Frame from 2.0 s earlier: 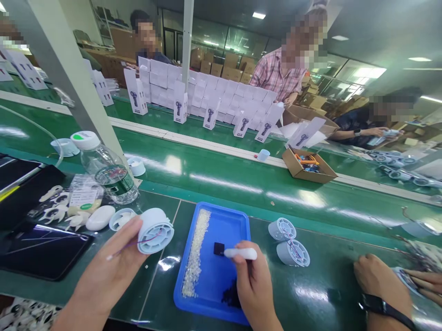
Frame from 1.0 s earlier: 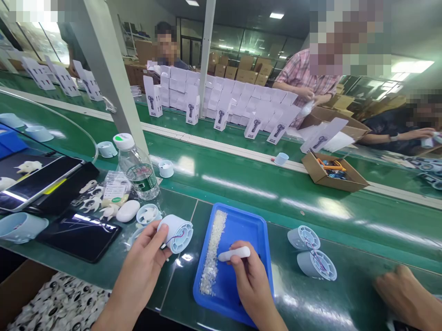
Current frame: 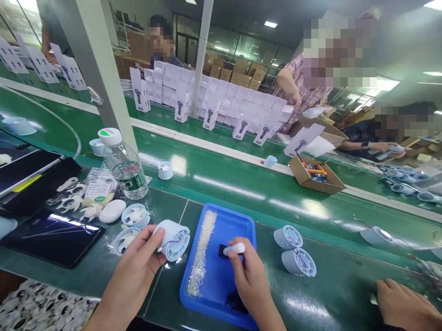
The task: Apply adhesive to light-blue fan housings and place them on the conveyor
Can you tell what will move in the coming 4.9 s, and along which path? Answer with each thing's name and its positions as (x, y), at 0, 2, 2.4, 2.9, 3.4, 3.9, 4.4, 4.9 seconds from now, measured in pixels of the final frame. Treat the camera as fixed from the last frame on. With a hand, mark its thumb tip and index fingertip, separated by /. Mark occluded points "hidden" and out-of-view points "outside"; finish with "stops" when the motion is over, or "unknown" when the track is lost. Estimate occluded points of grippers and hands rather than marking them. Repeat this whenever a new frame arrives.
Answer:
white adhesive applicator pen: (235, 249) (263, 264) (289, 288) (249, 251) (227, 242) (230, 261) (265, 265) (255, 258)
light-blue fan housing: (172, 240) (308, 223) (334, 253) (311, 250) stops
light-blue fan housing: (165, 170) (165, 170) (165, 170) (194, 168) (157, 207) (146, 216) (159, 216) (168, 222)
left hand: (168, 227)/(165, 232) (270, 214)/(249, 193) (289, 236)/(285, 218) (210, 176)/(207, 169) (161, 201)/(160, 193) (143, 208)/(146, 200) (158, 205)/(163, 201) (167, 212)/(165, 206)
right hand: (236, 251)/(231, 249) (425, 262)/(386, 259) (413, 264)/(404, 283) (245, 252)/(244, 251) (294, 259)/(292, 243) (222, 257)/(221, 260) (264, 263)/(260, 260) (253, 256)/(249, 252)

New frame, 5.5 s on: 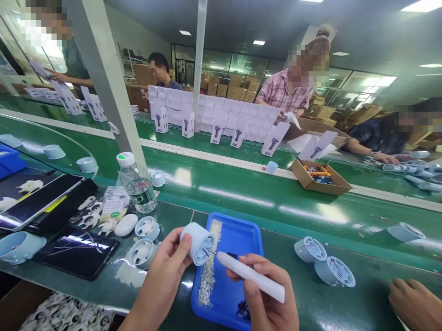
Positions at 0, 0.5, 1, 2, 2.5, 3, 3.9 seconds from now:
white adhesive applicator pen: (250, 276) (257, 281) hidden hidden outside (285, 283) (240, 240)
light-blue fan housing: (197, 243) (207, 246) hidden hidden (302, 269) (311, 269) (311, 269)
light-blue fan housing: (157, 177) (157, 177) (157, 177) (157, 177) (157, 177) (150, 195) (137, 227)
left hand: (190, 232)/(194, 229) (198, 238)/(194, 237) outside unknown
right hand: (255, 280)/(256, 272) (248, 293)/(249, 271) outside outside outside (330, 287)/(317, 275) (239, 239)/(235, 237)

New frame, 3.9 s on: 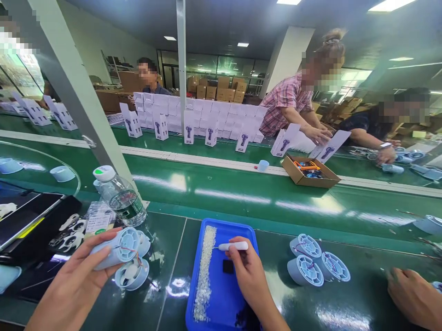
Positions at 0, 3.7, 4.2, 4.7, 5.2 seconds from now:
white adhesive applicator pen: (233, 246) (278, 276) (237, 252) (235, 254) (250, 254)
light-blue fan housing: (119, 248) (145, 262) (143, 269) (147, 274) (152, 280)
left hand: (115, 240)/(120, 231) (157, 256)/(148, 254) (146, 263)/(139, 258) (147, 265)/(142, 257) (146, 272)/(143, 262)
right hand: (232, 246)/(229, 243) (277, 273)/(271, 267) (238, 251)/(234, 249) (234, 253)/(230, 254) (257, 245)/(250, 249)

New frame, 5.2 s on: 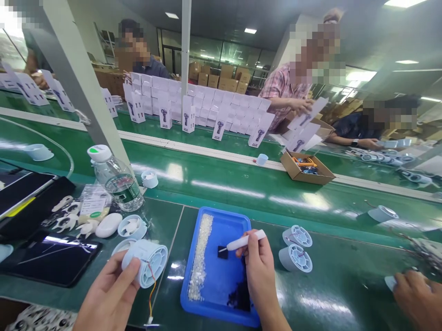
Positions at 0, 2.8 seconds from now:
white adhesive applicator pen: (245, 241) (226, 282)
right hand: (253, 233)/(245, 237) (313, 242)/(295, 236)

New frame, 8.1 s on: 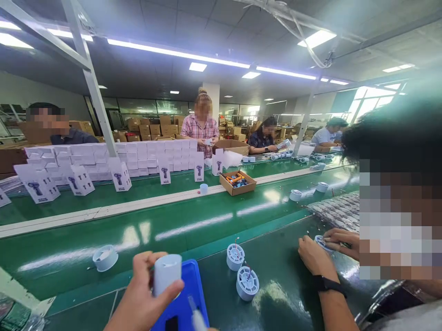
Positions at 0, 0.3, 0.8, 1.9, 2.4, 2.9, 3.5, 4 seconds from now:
white adhesive applicator pen: (198, 318) (267, 305) hidden (190, 292) (198, 299) (193, 297) (191, 295) (224, 293)
light-blue fan housing: (168, 274) (224, 270) (230, 279) stops
light-blue fan housing: (106, 257) (106, 257) (110, 262) outside outside outside outside outside
left hand: (192, 265)/(175, 254) (236, 297)/(234, 261) (134, 250)/(131, 245) outside outside outside outside outside

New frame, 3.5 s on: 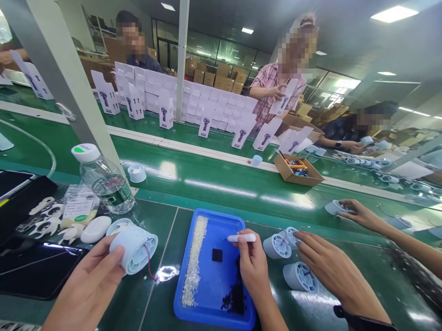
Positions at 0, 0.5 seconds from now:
white adhesive applicator pen: (242, 238) (258, 249)
right hand: (243, 240)/(241, 236) (329, 252)/(324, 257)

